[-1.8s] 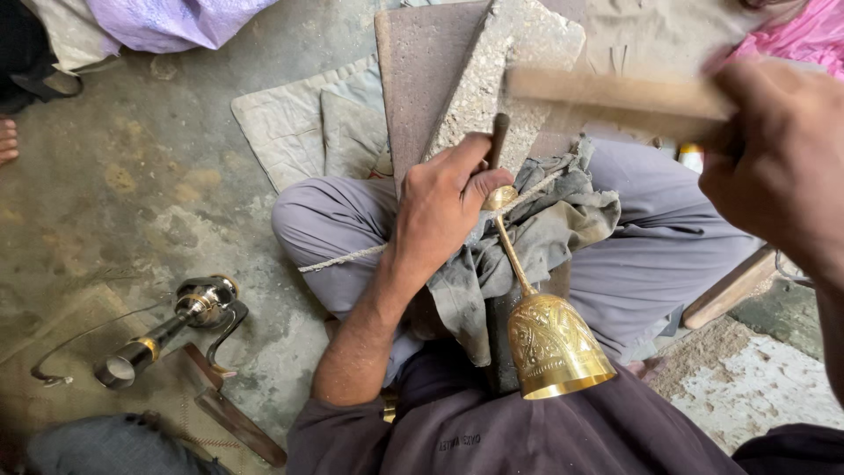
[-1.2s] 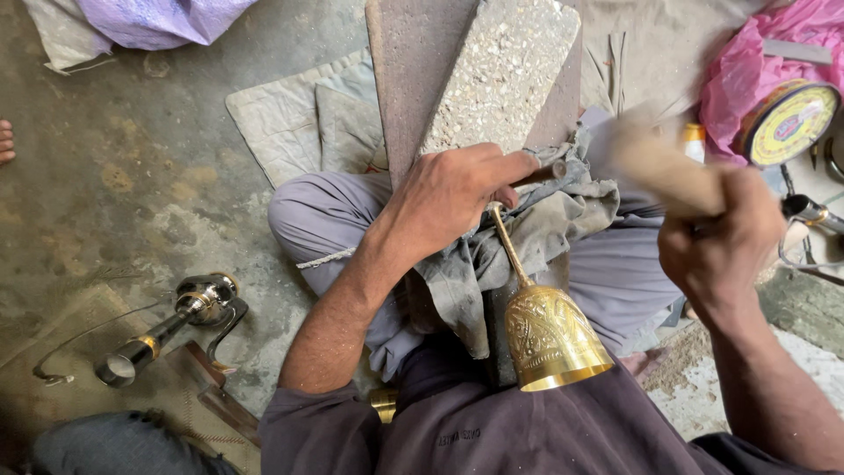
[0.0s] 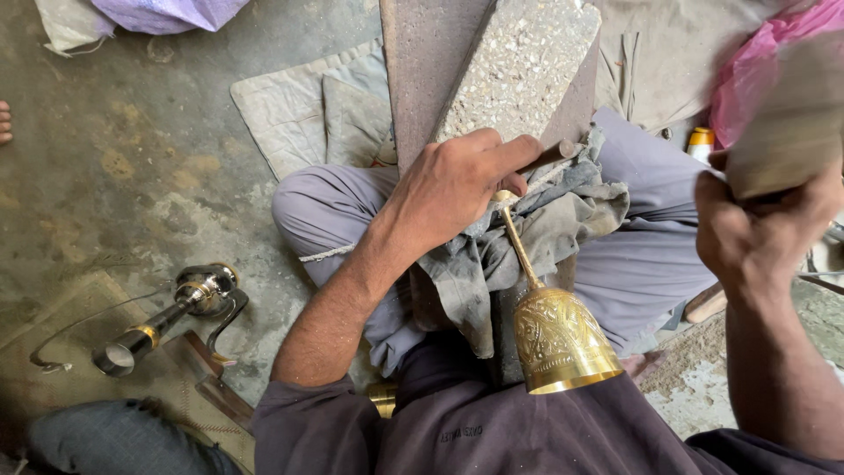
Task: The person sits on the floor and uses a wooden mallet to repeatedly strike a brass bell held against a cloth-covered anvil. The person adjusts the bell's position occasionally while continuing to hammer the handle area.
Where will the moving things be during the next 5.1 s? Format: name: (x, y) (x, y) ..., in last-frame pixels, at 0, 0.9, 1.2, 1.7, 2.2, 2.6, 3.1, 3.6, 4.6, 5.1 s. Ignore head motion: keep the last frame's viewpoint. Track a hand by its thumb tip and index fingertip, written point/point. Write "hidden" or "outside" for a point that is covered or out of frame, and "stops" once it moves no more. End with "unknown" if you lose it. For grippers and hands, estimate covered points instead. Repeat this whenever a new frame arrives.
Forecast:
wooden mallet stick: (785, 125) (491, 76) (626, 180) (614, 339) (614, 339) (614, 339) (560, 252) (655, 194) (645, 226) (645, 216)
metal chisel: (545, 158) (447, 156) (433, 162) (417, 156) (408, 149) (400, 146) (503, 111) (521, 117) (555, 180) (553, 139)
engraved brass bell: (551, 323) (551, 323) (551, 323) (551, 323) (544, 298) (549, 323) stops
left hand: (516, 169)/(536, 152) (483, 170)/(461, 176) (466, 176)/(449, 175) (441, 147)/(430, 147) (437, 128)/(425, 122) (427, 133)/(417, 127) (521, 145)/(504, 102) (522, 156)/(508, 119) (538, 176)/(539, 179) (542, 168)/(545, 134)
right hand: (741, 179)/(734, 160) (658, 77)/(639, 41) (676, 200)/(673, 151) (586, 304)/(632, 238) (530, 323)/(535, 285) (525, 377)/(591, 293) (548, 247)/(568, 205) (623, 256)/(669, 196) (578, 273)/(619, 236) (613, 263)/(647, 225)

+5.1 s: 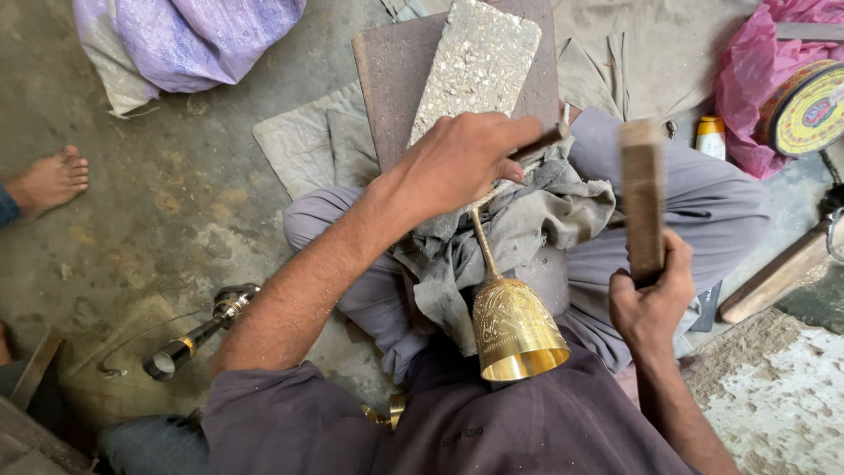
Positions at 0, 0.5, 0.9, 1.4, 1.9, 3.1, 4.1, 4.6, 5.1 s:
wooden mallet stick: (644, 211) (721, 209) (694, 152) (609, 98) (677, 132) (692, 116) (651, 121) (665, 188) (733, 163)
metal chisel: (537, 145) (545, 165) (529, 145) (474, 139) (543, 149) (462, 157) (530, 140) (532, 168) (480, 136)
left hand: (530, 173)/(529, 141) (518, 166)/(537, 157) (512, 165)/(517, 144) (498, 165)/(472, 148) (529, 170)/(549, 132) (487, 166)/(462, 169) (515, 161)/(521, 142) (513, 169)/(538, 162) (495, 164)/(482, 109)
right hand: (628, 264)/(657, 221) (630, 243)/(682, 214) (643, 222)/(678, 177) (700, 126)/(692, 86) (651, 199)/(685, 179) (714, 191)/(729, 156) (709, 176)/(703, 122) (678, 222)/(694, 211) (675, 231)/(705, 206)

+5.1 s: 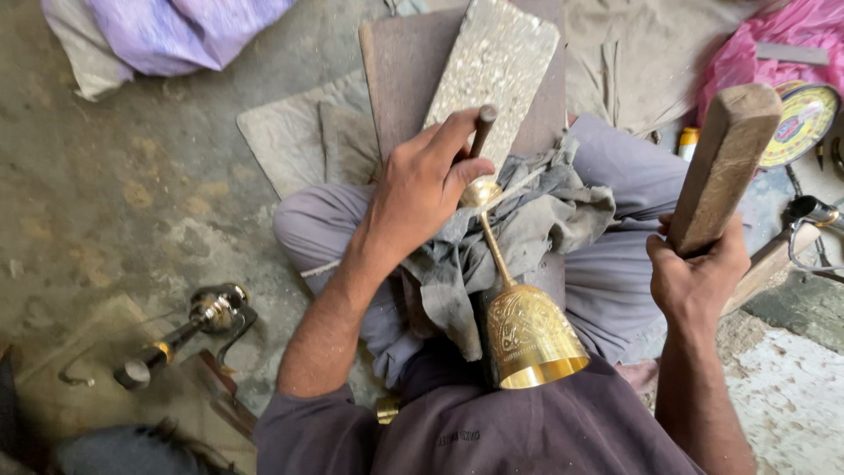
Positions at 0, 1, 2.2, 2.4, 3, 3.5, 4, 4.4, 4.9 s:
wooden mallet stick: (719, 174) (668, 226) (752, 120) (662, 144) (603, 97) (612, 96) (663, 149) (640, 141) (650, 138)
metal chisel: (480, 137) (419, 159) (514, 139) (513, 144) (444, 142) (467, 139) (514, 172) (472, 144) (500, 162)
left hand: (494, 166)/(483, 110) (449, 151)/(426, 132) (508, 163)/(516, 127) (497, 157)/(519, 133) (474, 159)/(450, 151) (488, 165)/(468, 142) (492, 172)/(517, 157) (491, 169)/(471, 137) (487, 173)/(505, 147)
right hand: (658, 236)/(686, 213) (616, 222)/(638, 204) (649, 190)/(692, 152) (664, 176)/(688, 150) (644, 83)/(647, 82) (676, 116)/(675, 91) (658, 177)/(673, 175) (694, 191)/(702, 165) (704, 155)/(715, 129)

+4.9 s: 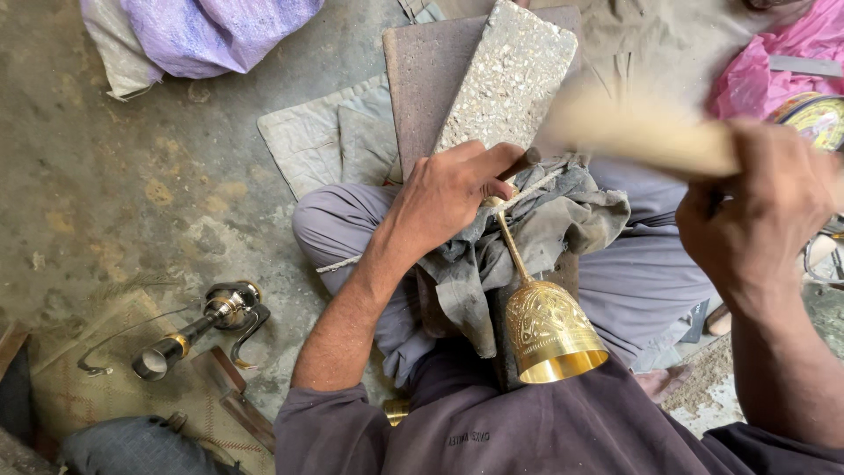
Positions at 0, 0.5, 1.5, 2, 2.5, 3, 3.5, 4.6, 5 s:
wooden mallet stick: (666, 142) (588, 105) (604, 316) (604, 316) (604, 316) (587, 285) (642, 219) (752, 117) (643, 111)
metal chisel: (514, 166) (466, 156) (418, 174) (418, 173) (416, 158) (558, 151) (560, 171) (477, 152) (483, 148)
engraved brass bell: (542, 315) (542, 315) (542, 315) (542, 298) (539, 316) stops
left hand: (501, 177)/(520, 152) (488, 169)/(471, 163) (444, 169)/(429, 163) (448, 159)/(429, 154) (445, 157)/(429, 148) (537, 176)/(559, 147) (545, 167)/(554, 169) (499, 165)/(471, 159) (505, 169)/(481, 147)
right hand: (718, 163)/(730, 137) (675, 93)/(676, 90) (614, 278)/(650, 236) (563, 335)/(563, 296) (530, 382)/(624, 299) (560, 277)/(588, 245) (588, 273)/(623, 239) (651, 206)/(700, 172) (699, 144)/(700, 112)

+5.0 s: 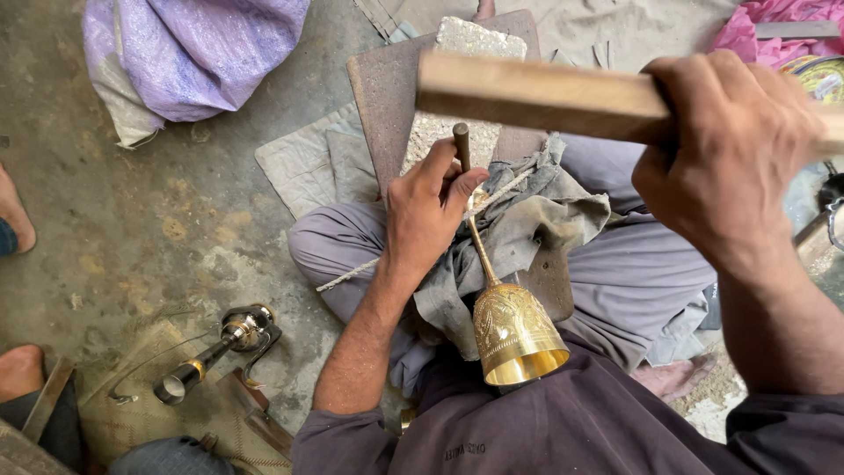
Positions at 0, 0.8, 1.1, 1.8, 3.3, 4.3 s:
wooden mallet stick: (600, 103) (621, 211) (633, 200) (633, 159) (625, 168) (762, 116)
metal chisel: (464, 154) (539, 181) (530, 161) (529, 170) (537, 175) (526, 151)
left hand: (487, 173)/(463, 154) (515, 179)/(528, 180) (510, 161)/(537, 142) (507, 175)/(525, 160) (509, 177)/(523, 181) (525, 180)/(528, 129)
right hand: (676, 126)/(668, 95) (621, 258)/(641, 223) (637, 250)/(656, 219) (681, 195)/(689, 165) (665, 209)/(683, 196) (724, 199)/(766, 156)

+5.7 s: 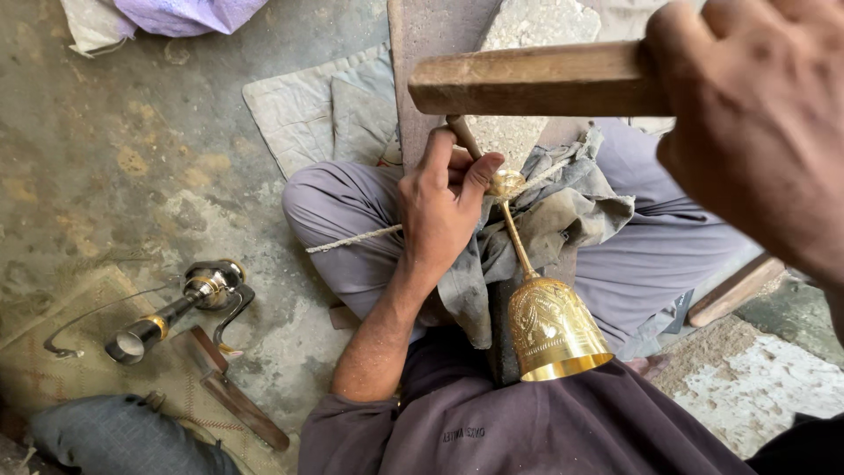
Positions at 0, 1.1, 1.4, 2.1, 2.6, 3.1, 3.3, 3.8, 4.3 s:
wooden mallet stick: (574, 79) (686, 146) (652, 173) (672, 151) (639, 136) (582, 103) (578, 122) (652, 71) (614, 92)
metal chisel: (468, 142) (533, 167) (517, 153) (533, 150) (511, 158) (464, 158) (453, 157) (500, 147) (494, 145)
left hand: (498, 157)/(467, 160) (518, 174)/(544, 147) (525, 170)/(527, 145) (507, 161)/(538, 135) (504, 163)/(520, 140) (489, 170)/(467, 164) (479, 169)/(457, 168) (518, 165)/(504, 124) (512, 160)/(491, 129)
right hand: (679, 81)/(670, 52) (681, 193)/(711, 161) (709, 211)/(718, 194) (714, 201)/(733, 171) (708, 163)/(711, 139) (685, 113)/(682, 84) (675, 149)/(682, 110) (688, 131)/(741, 71) (660, 109)/(667, 80)

